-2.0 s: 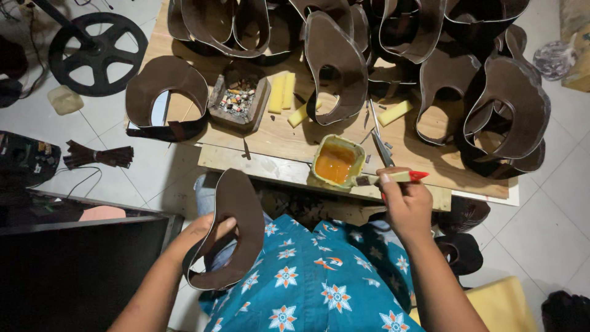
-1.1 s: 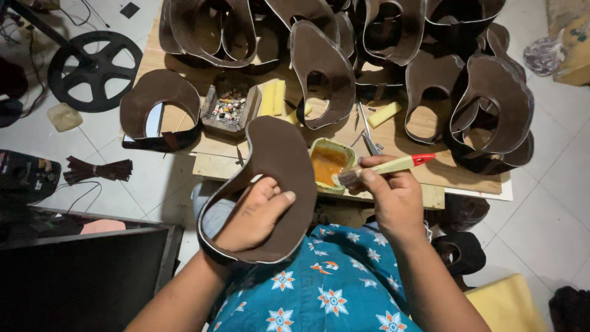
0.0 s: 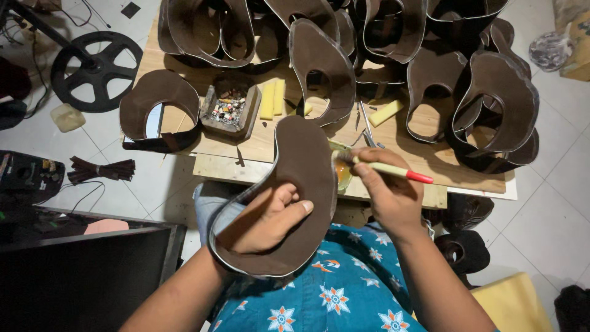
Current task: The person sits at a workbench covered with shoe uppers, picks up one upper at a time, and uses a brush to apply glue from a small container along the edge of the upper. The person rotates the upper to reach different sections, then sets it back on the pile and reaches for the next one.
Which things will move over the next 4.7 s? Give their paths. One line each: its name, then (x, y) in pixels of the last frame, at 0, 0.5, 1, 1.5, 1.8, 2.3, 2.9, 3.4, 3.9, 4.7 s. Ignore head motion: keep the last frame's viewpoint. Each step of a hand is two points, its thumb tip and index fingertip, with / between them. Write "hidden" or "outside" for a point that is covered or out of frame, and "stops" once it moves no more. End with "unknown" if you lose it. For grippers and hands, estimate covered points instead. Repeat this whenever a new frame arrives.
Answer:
brown and black shoe upper: (281, 198) (272, 194) (271, 189) (272, 189) (282, 207) (280, 215) (286, 184) (289, 183) (279, 199) (300, 224)
glue brush with red-tipped cream handle: (384, 169) (367, 179) (361, 189) (362, 192) (365, 165) (350, 163) (367, 181) (356, 187) (364, 189) (351, 168)
left hand: (310, 202)/(320, 192) (301, 189)/(308, 188) (300, 189)/(306, 185) (299, 192)/(301, 189) (289, 191)/(293, 171) (282, 211)/(287, 195) (297, 190)/(296, 190) (300, 190)/(295, 194) (297, 185)/(302, 173) (296, 203)/(299, 186)
right hand: (362, 171)/(365, 157) (347, 184)/(350, 169) (339, 193)/(339, 183) (338, 196)/(338, 187) (346, 167)/(346, 155) (338, 168)/(343, 157) (345, 187)/(347, 182) (335, 190)/(340, 179) (343, 194)/(343, 188) (340, 173)/(344, 161)

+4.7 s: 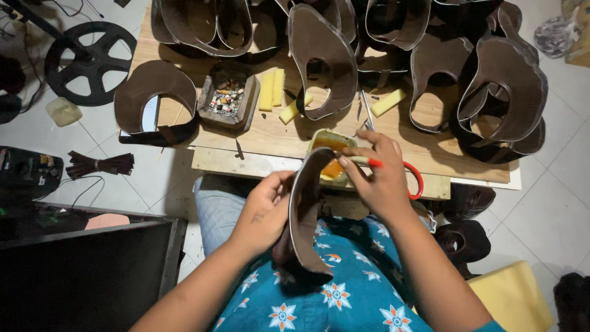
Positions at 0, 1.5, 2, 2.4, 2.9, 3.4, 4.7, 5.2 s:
brown and black shoe upper: (304, 217) (285, 187) (286, 193) (264, 205) (281, 206) (298, 206) (284, 209) (278, 210)
glue brush with red-tipped cream handle: (356, 160) (354, 180) (346, 183) (357, 182) (359, 183) (356, 172) (352, 185) (350, 184)
left hand: (300, 196)/(302, 178) (301, 184)/(302, 170) (310, 185)/(307, 163) (301, 189)/(297, 156) (307, 191)/(308, 170) (302, 181)/(303, 160) (305, 169)/(303, 154) (303, 207)/(302, 180)
right hand: (344, 164)/(348, 152) (336, 188)/(338, 182) (330, 193)/(333, 187) (340, 191)/(342, 187) (337, 191)/(340, 185) (338, 176)/(342, 165) (335, 195)/(336, 191) (333, 189)/(338, 179)

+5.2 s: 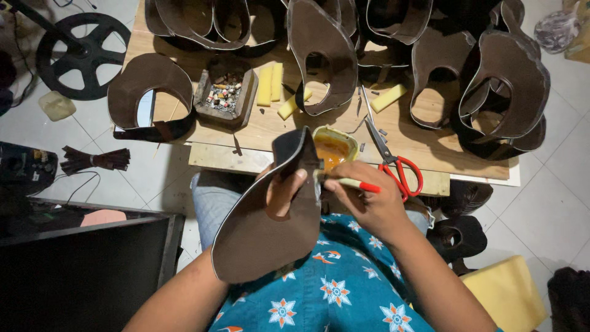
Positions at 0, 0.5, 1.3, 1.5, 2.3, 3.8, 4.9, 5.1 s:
brown and black shoe upper: (274, 207) (257, 213) (292, 208) (292, 210) (278, 207) (274, 183) (290, 193) (295, 193)
glue brush with red-tipped cream handle: (348, 182) (340, 159) (355, 176) (364, 171) (373, 169) (360, 157) (371, 171) (369, 173)
left hand: (300, 204)/(299, 177) (297, 174)/(300, 161) (302, 172)/(297, 148) (302, 171)/(296, 144) (298, 169)/(295, 143) (289, 179)/(289, 164) (311, 189)/(309, 181) (312, 185)/(313, 177)
right hand: (330, 186)/(335, 176) (330, 164)/(338, 155) (338, 184)/(338, 177) (345, 175)/(346, 168) (354, 176)/(356, 165) (348, 160)/(350, 147) (350, 179)/(348, 178) (348, 179)/(348, 178)

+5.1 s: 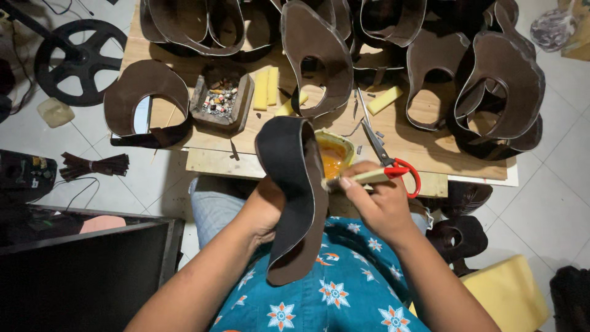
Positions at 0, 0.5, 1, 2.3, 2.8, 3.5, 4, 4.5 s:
brown and black shoe upper: (293, 198) (284, 198) (279, 186) (251, 205) (241, 198) (270, 195) (266, 211) (258, 211)
glue brush with red-tipped cream handle: (367, 177) (372, 184) (374, 185) (347, 160) (368, 177) (376, 179) (385, 180) (381, 177)
left hand: (310, 191)/(311, 182) (305, 190)/(309, 164) (304, 187)/(308, 173) (292, 205)/(302, 199) (275, 188)/(286, 197) (312, 188)/(323, 193) (311, 203)/(323, 206) (302, 194)/(310, 207)
right hand: (346, 184)/(346, 182) (349, 192)/(347, 189) (353, 187)/(354, 172) (334, 163)/(349, 135) (353, 182)/(354, 176) (354, 185)/(350, 176) (364, 187)/(360, 178) (359, 183)/(356, 175)

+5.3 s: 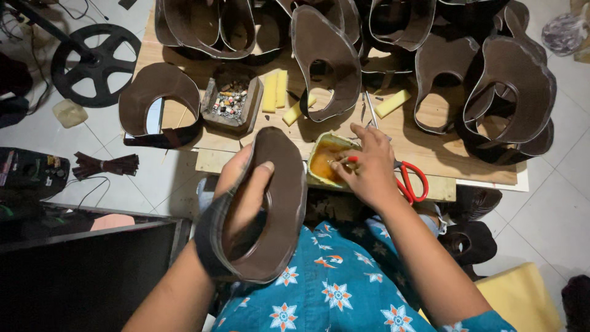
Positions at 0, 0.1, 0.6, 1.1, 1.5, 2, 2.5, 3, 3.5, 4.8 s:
brown and black shoe upper: (256, 208) (244, 209) (261, 222) (264, 227) (256, 220) (263, 227) (264, 200) (282, 205) stops
glue brush with red-tipped cream handle: (344, 161) (349, 160) (393, 173) (387, 172) (389, 177) (377, 173) (347, 160) (394, 160) (385, 160) (369, 157)
left hand: (267, 168)/(275, 154) (270, 171)/(279, 166) (297, 194)/(309, 190) (301, 196)/(313, 198) (294, 188)/(308, 185) (302, 201)/(311, 207) (273, 176)/(280, 158) (298, 184)/(307, 180) (298, 184)/(308, 165) (305, 199)/(312, 180)
right hand: (334, 165)/(340, 157) (337, 163)/(352, 132) (371, 179)/(368, 168) (364, 178)/(361, 172) (364, 184)/(362, 178) (352, 177)/(350, 168) (335, 166)/(342, 157) (373, 163)/(373, 154) (363, 166)/(361, 158) (350, 162)/(350, 148)

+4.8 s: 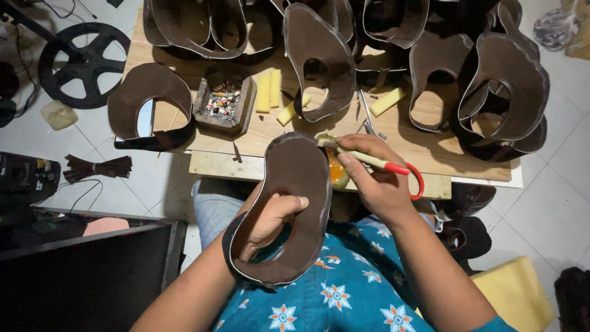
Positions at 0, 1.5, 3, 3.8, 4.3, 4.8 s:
brown and black shoe upper: (281, 210) (277, 206) (258, 182) (276, 165) (384, 133) (430, 83)
glue brush with red-tipped cream handle: (365, 158) (374, 155) stops
left hand: (301, 202)/(308, 181) (305, 206)/(310, 195) (275, 167)/(276, 172) (282, 143)/(290, 151) (318, 173)/(318, 164) (287, 176)/(276, 174)
right hand: (346, 164)/(346, 149) (352, 159)/(350, 154) (377, 154)/(372, 165) (328, 251)/(360, 157) (438, 216)/(411, 160) (433, 128)/(462, 113)

